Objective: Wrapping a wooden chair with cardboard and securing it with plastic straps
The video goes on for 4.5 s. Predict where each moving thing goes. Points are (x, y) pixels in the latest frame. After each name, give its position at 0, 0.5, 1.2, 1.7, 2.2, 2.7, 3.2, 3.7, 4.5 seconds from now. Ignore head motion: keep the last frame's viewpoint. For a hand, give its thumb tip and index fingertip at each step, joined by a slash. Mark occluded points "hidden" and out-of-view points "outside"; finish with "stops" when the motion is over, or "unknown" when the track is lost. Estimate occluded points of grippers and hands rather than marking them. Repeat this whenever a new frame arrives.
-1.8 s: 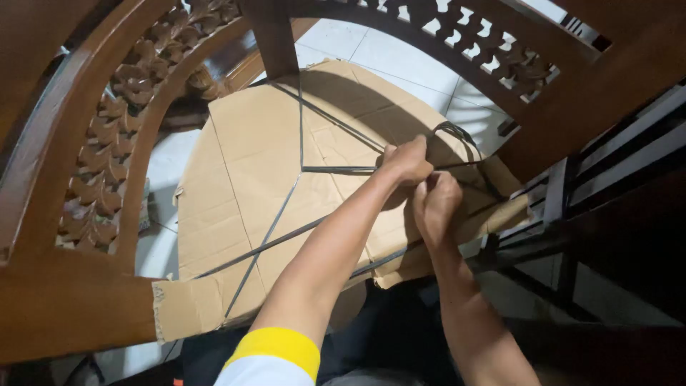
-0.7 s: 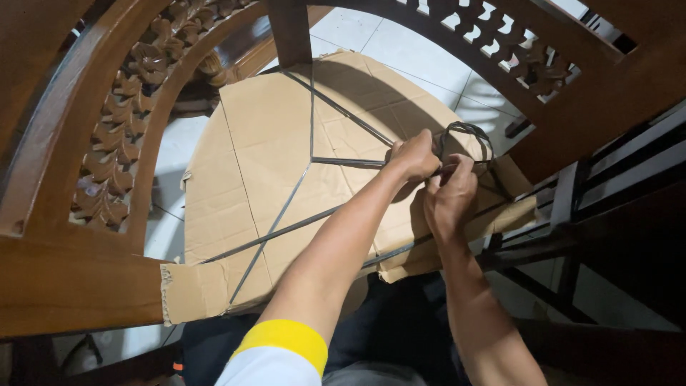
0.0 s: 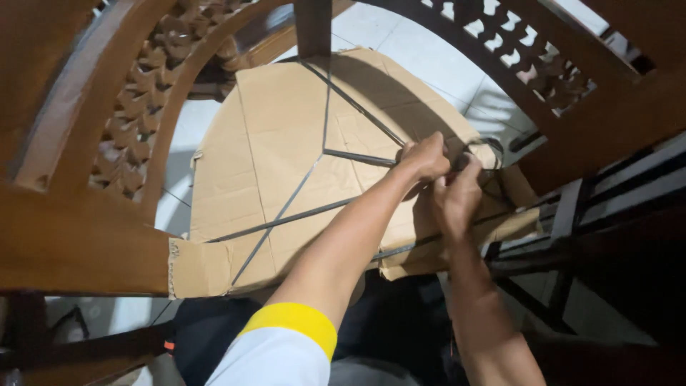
black plastic strap: (459, 159) (448, 179) (463, 157) (464, 150) (465, 143) (465, 144) (467, 157) (467, 150) (460, 149)
left hand: (447, 163)/(443, 152) (448, 171)/(446, 156) (453, 156)/(448, 163) (442, 158)/(449, 157) (441, 165)/(434, 170) (443, 178)/(454, 159) (459, 154)/(440, 140) (455, 161)/(445, 134) (459, 167)/(447, 140)
right hand: (444, 177)/(467, 156) (436, 205)/(444, 226) (531, 157)/(511, 168) (535, 125)/(521, 136) (522, 104)/(512, 109) (489, 154)/(507, 137) (441, 183)/(447, 184) (433, 183)/(448, 181) (448, 183)/(453, 181)

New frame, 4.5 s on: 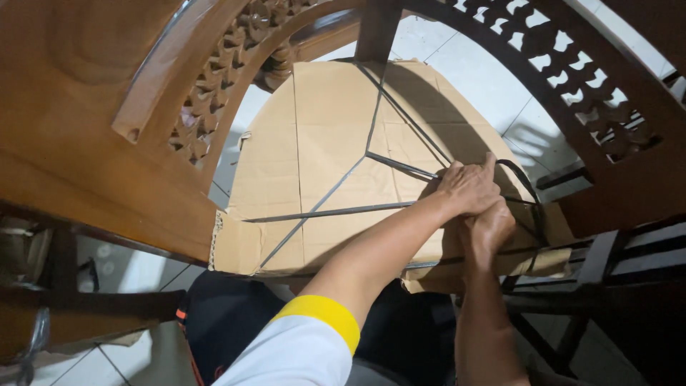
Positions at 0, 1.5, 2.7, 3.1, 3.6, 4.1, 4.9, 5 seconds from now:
black plastic strap: (502, 177) (483, 199) (422, 178) (390, 166) (391, 176) (395, 173) stops
left hand: (499, 195)/(491, 166) (466, 189)/(490, 181) (360, 161)/(362, 155) (338, 175)/(334, 172) (335, 173)/(337, 147) (340, 172)/(343, 164) (345, 166)/(344, 168) (352, 168)/(348, 165)
right hand: (481, 208)/(486, 208) (491, 225)/(491, 230) (390, 185)/(383, 179) (366, 166)/(371, 163) (358, 168)/(354, 168) (364, 166)/(355, 163) (368, 163)/(366, 164) (367, 160)/(365, 162)

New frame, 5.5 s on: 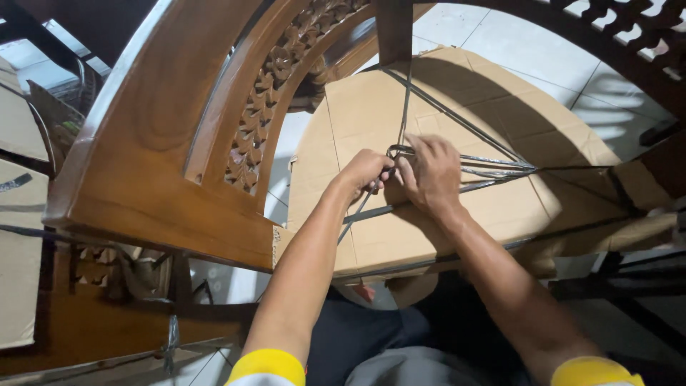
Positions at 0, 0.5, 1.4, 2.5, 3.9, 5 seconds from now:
left hand: (392, 165)/(392, 172) (393, 162)/(393, 169) (397, 164)/(408, 161) (423, 162)/(418, 165) (408, 150)/(407, 156) (400, 169)/(395, 151)
right hand: (402, 160)/(407, 135) (391, 171)/(392, 169) (411, 184)/(408, 179) (449, 183)/(451, 188) (410, 165)/(410, 156) (404, 168)/(400, 160)

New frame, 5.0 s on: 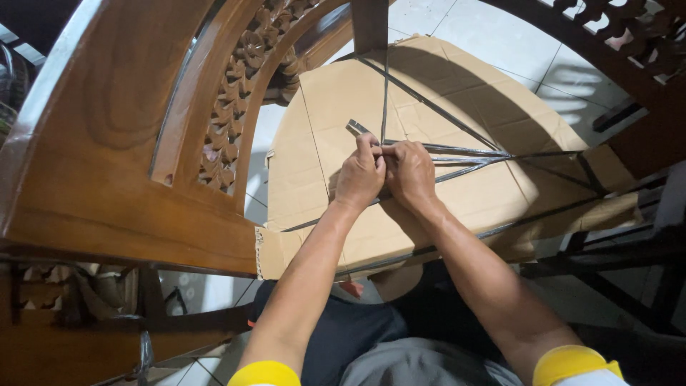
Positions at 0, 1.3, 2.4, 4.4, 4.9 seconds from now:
black plastic strap: (413, 155) (416, 156) (415, 161) (432, 155) (432, 155)
left hand: (381, 160)/(375, 142) (379, 174)/(380, 161) (366, 167)/(366, 167) (295, 361)/(295, 345) unknown

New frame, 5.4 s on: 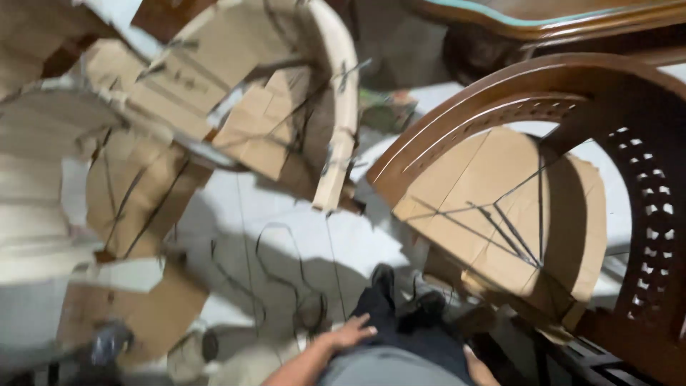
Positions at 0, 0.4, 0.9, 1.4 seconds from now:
left hand: (375, 333)/(369, 319) (345, 372)/(345, 358) (319, 346)/(320, 341) (304, 181)/(303, 180)

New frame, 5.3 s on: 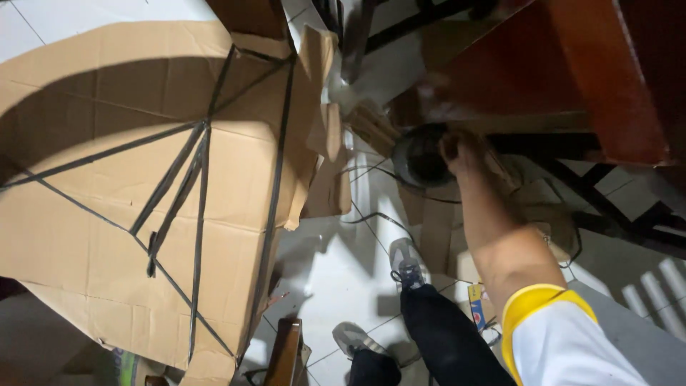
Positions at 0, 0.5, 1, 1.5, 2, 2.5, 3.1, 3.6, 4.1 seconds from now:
cardboard sheet with red Kokola print: hidden (602, 99) outside outside outside outside hidden outside outside
right hand: (461, 126)/(452, 130) (618, 145)/(608, 136) outside outside outside outside unknown

